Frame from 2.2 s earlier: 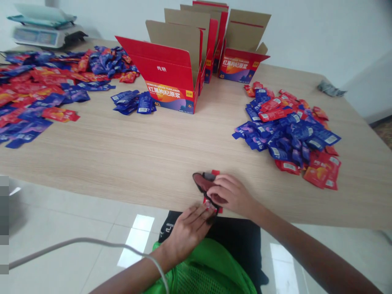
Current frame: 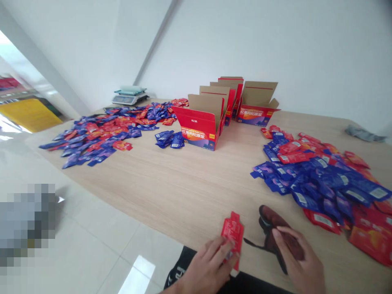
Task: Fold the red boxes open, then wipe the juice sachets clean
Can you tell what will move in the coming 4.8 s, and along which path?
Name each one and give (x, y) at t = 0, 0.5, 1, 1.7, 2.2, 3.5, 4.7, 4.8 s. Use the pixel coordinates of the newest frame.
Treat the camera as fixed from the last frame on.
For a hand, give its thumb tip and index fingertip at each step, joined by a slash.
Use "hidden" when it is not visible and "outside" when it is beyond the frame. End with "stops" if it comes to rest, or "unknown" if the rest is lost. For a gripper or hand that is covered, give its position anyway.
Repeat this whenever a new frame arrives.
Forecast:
dark red and black wiping tool: (279, 234) (283, 232) (282, 232) (281, 231) (270, 236) (286, 272) (277, 265) (278, 255)
red juice sachet: (232, 241) (209, 228) (162, 174) (165, 169) stops
red juice sachet: hidden hidden hidden hidden hidden (303, 200) (233, 225) (232, 226)
left hand: (234, 277)/(237, 256) (193, 244)/(204, 231) (155, 187)/(163, 179) (161, 185)/(162, 174) (223, 192)/(224, 189) (292, 196)/(292, 194) (219, 254)/(226, 239) (220, 260)/(227, 241)
right hand: (276, 233)/(279, 230) (283, 229)/(283, 227) (283, 233)/(283, 229) (282, 230)/(281, 227) (274, 242)/(270, 239) outside/(283, 279) (287, 275)/(287, 270) (285, 258)/(286, 255)

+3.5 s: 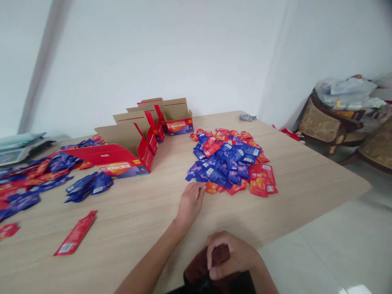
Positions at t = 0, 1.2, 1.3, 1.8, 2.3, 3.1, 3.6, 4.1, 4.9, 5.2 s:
dark red and black wiping tool: (207, 263) (205, 260) (205, 249) (153, 269) (161, 231) (154, 267) (159, 229) (169, 206) (160, 222) (159, 247)
red juice sachet: (212, 188) (169, 249) (170, 250) (169, 253) (168, 265) (170, 252) (169, 261) (172, 255) stops
left hand: (203, 189)/(206, 187) outside/(162, 271) outside/(164, 272) outside/(168, 293) outside/(170, 286) outside/(172, 287) outside/(173, 283) stops
right hand: (213, 288)/(208, 270) (209, 264)/(213, 258) (207, 248)/(212, 244) (156, 275)/(152, 275) (163, 242)/(159, 238) (159, 273)/(154, 273) (161, 241)/(157, 236) (169, 212)/(167, 210) (161, 234)/(157, 229) (163, 257)/(158, 257)

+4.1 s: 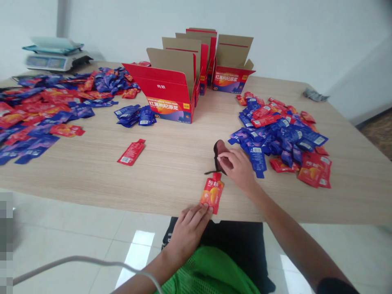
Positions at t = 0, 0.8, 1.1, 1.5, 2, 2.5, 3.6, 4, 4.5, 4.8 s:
dark red and black wiping tool: (222, 158) (217, 167) (206, 186) (213, 173) (218, 157) (207, 178) (221, 164) (208, 180) (243, 173) (257, 191)
right hand: (221, 162)/(219, 160) (216, 177)/(214, 173) (209, 194)/(206, 192) (215, 182)/(212, 177) (218, 161)/(216, 160) (211, 185)/(208, 184) (220, 174)/(217, 169) (212, 184)/(209, 182) (243, 176)/(244, 172) (258, 193)/(260, 190)

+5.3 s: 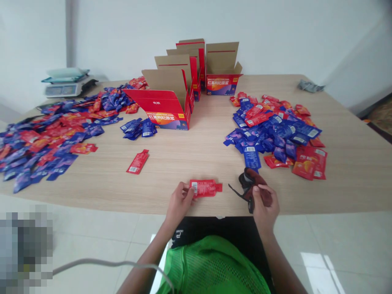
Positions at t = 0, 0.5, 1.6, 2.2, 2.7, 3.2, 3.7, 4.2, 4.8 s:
dark red and black wiping tool: (254, 186) (253, 186) (209, 169) (213, 161) (204, 182) (200, 192) (208, 168) (240, 177) (246, 183)
red juice sachet: (205, 188) (209, 192) (208, 196) (208, 195) (207, 196) (208, 193) (208, 194) (207, 193) (159, 172)
left hand: (194, 186)/(191, 192) (201, 210)/(203, 201) (203, 222)/(210, 213) (204, 222)/(211, 212) (204, 221)/(211, 213) (204, 221)/(209, 218) (204, 222)/(211, 212) (212, 224)/(215, 208) (150, 190)/(152, 180)
right hand: (255, 189)/(258, 187) (254, 189)/(257, 187) (208, 180)/(205, 177) (213, 168)/(210, 165) (207, 189)/(204, 188) (206, 199)/(201, 197) (210, 172)/(208, 171) (239, 180)/(243, 177) (246, 183)/(250, 180)

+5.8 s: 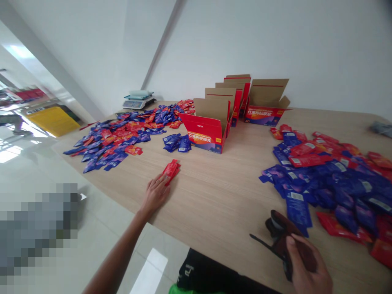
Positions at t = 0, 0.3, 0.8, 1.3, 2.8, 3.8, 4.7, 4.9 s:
dark red and black wiping tool: (288, 241) (277, 244) (286, 279) outside (251, 240) (291, 211) (259, 232) (251, 239)
blue juice sachet: (298, 211) (298, 211) (305, 209) (290, 231) (269, 234) (267, 242) (266, 235) (270, 236)
left hand: (169, 187)/(171, 179) (220, 214)/(221, 212) (312, 239)/(317, 221) (281, 260)/(286, 254) (245, 279)/(259, 275) stops
right hand: (289, 240)/(291, 239) (276, 245)/(278, 242) (286, 288)/(282, 282) outside (255, 247)/(250, 243) (288, 218)/(286, 214) (265, 244)/(261, 239) (256, 246)/(251, 243)

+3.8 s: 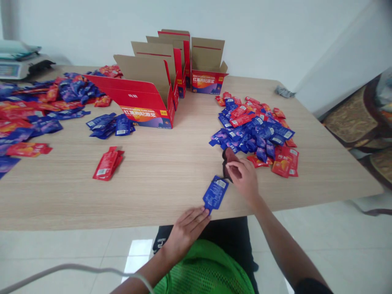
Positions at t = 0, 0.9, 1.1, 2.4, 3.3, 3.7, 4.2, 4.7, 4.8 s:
dark red and black wiping tool: (230, 163) (208, 188) (204, 196) (259, 182) (258, 190) (258, 190) (257, 189) (196, 191) (190, 193)
blue juice sachet: (215, 194) (214, 189) (217, 188) (216, 195) (194, 192) (199, 191) (197, 190) (196, 192) (194, 193)
left hand: (202, 226)/(212, 218) (203, 227)/(212, 219) (203, 226)/(212, 219) (208, 229)/(215, 219) (188, 188)/(186, 180) (196, 182)/(199, 176) (209, 219)/(210, 206) (205, 222)/(206, 210) (204, 222)/(205, 210)
right hand: (228, 170)/(227, 167) (213, 195)/(210, 193) (208, 200)/(204, 199) (257, 186)/(261, 184) (258, 191)/(261, 190) (257, 192)/(260, 190) (256, 192)/(259, 190) (204, 197)/(201, 194) (197, 196)/(193, 195)

